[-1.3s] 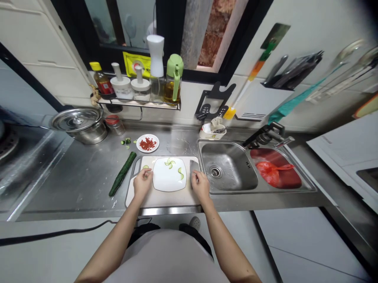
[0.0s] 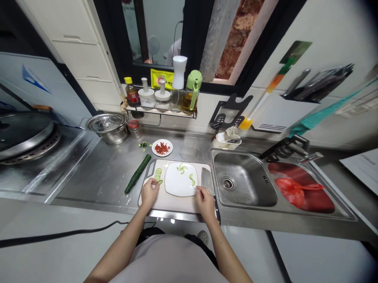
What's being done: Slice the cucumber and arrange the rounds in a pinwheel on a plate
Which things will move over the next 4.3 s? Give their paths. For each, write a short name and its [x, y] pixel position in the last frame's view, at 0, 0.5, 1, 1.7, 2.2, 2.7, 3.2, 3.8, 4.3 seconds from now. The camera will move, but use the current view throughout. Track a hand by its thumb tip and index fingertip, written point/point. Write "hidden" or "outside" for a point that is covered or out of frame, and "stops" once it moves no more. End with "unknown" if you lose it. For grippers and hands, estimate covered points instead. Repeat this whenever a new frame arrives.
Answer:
thin cucumber slice: [159, 182] [175, 168] [181, 167] [180, 167] [180, 166] [182, 166] [185, 169] [191, 177] [192, 178]
left hand: [158, 183]/[157, 183] [174, 170]/[169, 168] [172, 162]/[176, 169] [180, 169]/[179, 170] [183, 169]/[180, 169] [185, 169]/[181, 168] [187, 171]/[182, 164] [190, 178]/[188, 177] [189, 180]/[190, 179]
right hand: [198, 190]/[195, 188] [185, 166]/[182, 165] [186, 166]/[183, 164] [186, 171]/[182, 169] [185, 171]/[183, 171] [185, 170]/[185, 174] [187, 172]/[189, 174] [195, 176]/[193, 176] [196, 177]/[193, 178]

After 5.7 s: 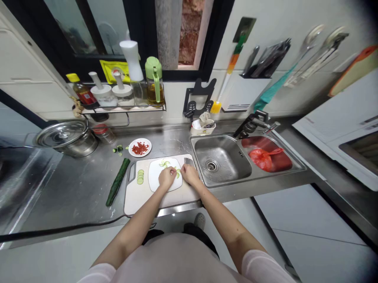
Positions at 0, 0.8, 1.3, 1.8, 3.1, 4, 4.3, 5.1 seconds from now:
thin cucumber slice: [140, 181] [140, 181] [140, 181] [140, 181] [140, 181] [140, 181] [140, 181] [149, 179]
left hand: [175, 172]/[176, 172] [175, 172]/[175, 171] [175, 172]/[175, 171] [175, 172]/[175, 172] [171, 170]/[172, 168] [138, 188]/[138, 185] [140, 181]/[136, 181] unknown
right hand: [182, 170]/[182, 170] [182, 169]/[182, 170] [182, 169]/[182, 170] [182, 169]/[182, 171] [185, 167]/[183, 168] [188, 177]/[187, 177] [183, 179]/[182, 178] [172, 182]/[171, 181]

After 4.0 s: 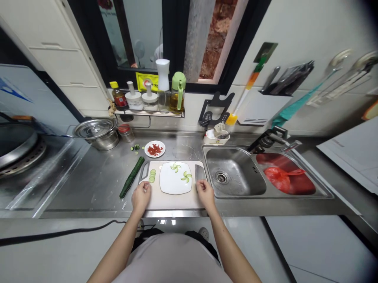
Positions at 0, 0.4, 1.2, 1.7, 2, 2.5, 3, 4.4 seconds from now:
thin cucumber slice: [152, 179] [152, 179] [162, 179] [170, 178] [173, 179] [175, 176] [175, 175] [174, 184]
right hand: [198, 183]/[197, 183] [193, 184]/[192, 184] [183, 184]/[181, 184] [174, 175]/[172, 176] [175, 176]/[175, 177] [177, 172]/[178, 175] [177, 173]/[176, 176] [176, 183]/[174, 184]

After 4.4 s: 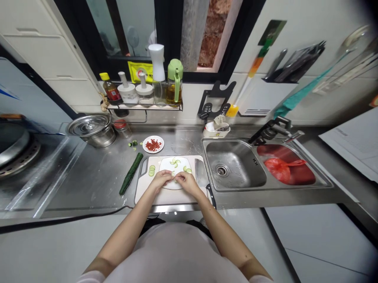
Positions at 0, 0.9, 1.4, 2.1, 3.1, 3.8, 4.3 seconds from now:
left hand: [174, 178]/[171, 174] [171, 181]/[171, 178] [170, 182]/[172, 178] [171, 182]/[172, 179] [169, 181]/[171, 179] [158, 175]/[159, 173] [147, 176]/[146, 174]
right hand: [176, 178]/[174, 179] [177, 183]/[176, 183] [177, 183]/[175, 184] [177, 185]/[176, 185] [178, 184]/[177, 184] [193, 176]/[190, 174] [200, 179]/[197, 177]

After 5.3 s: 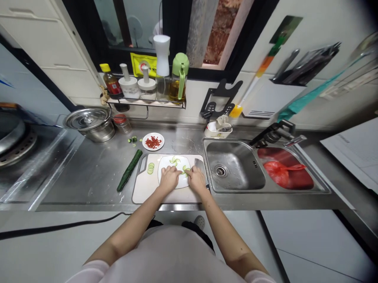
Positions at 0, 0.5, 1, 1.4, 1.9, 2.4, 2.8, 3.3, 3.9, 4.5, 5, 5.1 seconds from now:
thin cucumber slice: [150, 171] [150, 171] [150, 171] [150, 171] [150, 171] [150, 171] [152, 170] [167, 167] [172, 169] [174, 170] [171, 172] [171, 173]
left hand: [177, 174]/[182, 173] [180, 175]/[185, 174] [180, 175]/[185, 175] [166, 172]/[169, 169] [146, 177]/[145, 174] [151, 172]/[148, 170] [153, 169]/[151, 168] [166, 164]/[164, 161] [169, 168]/[170, 167] [169, 169]/[171, 168] [167, 168]/[169, 168] [168, 169]/[169, 166]
right hand: [190, 174]/[184, 171] [191, 174]/[185, 170] [192, 173]/[187, 169] [202, 169]/[199, 164] [197, 182]/[194, 178] [195, 183]/[191, 179] [192, 180]/[188, 177] [173, 163]/[171, 163] [173, 165]/[174, 169] [173, 167]/[174, 170] stops

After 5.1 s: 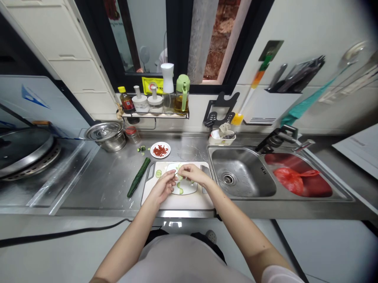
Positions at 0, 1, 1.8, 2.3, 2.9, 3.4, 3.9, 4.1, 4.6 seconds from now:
thin cucumber slice: [178, 176] [179, 187] stops
left hand: [175, 173]/[175, 171] [176, 188]/[176, 187] [176, 188]/[177, 187] [176, 187]/[177, 186] [178, 187]/[177, 187] [178, 186]/[176, 187] [178, 186]/[177, 187] [178, 184]/[176, 184] [169, 180]/[169, 180]
right hand: [178, 173]/[179, 175] [182, 185]/[181, 186] [183, 184]/[182, 185] [183, 184]/[181, 185] [183, 185]/[182, 185] [186, 185]/[186, 185] [186, 184]/[186, 184] [188, 180]/[188, 182] [185, 186]/[179, 185]

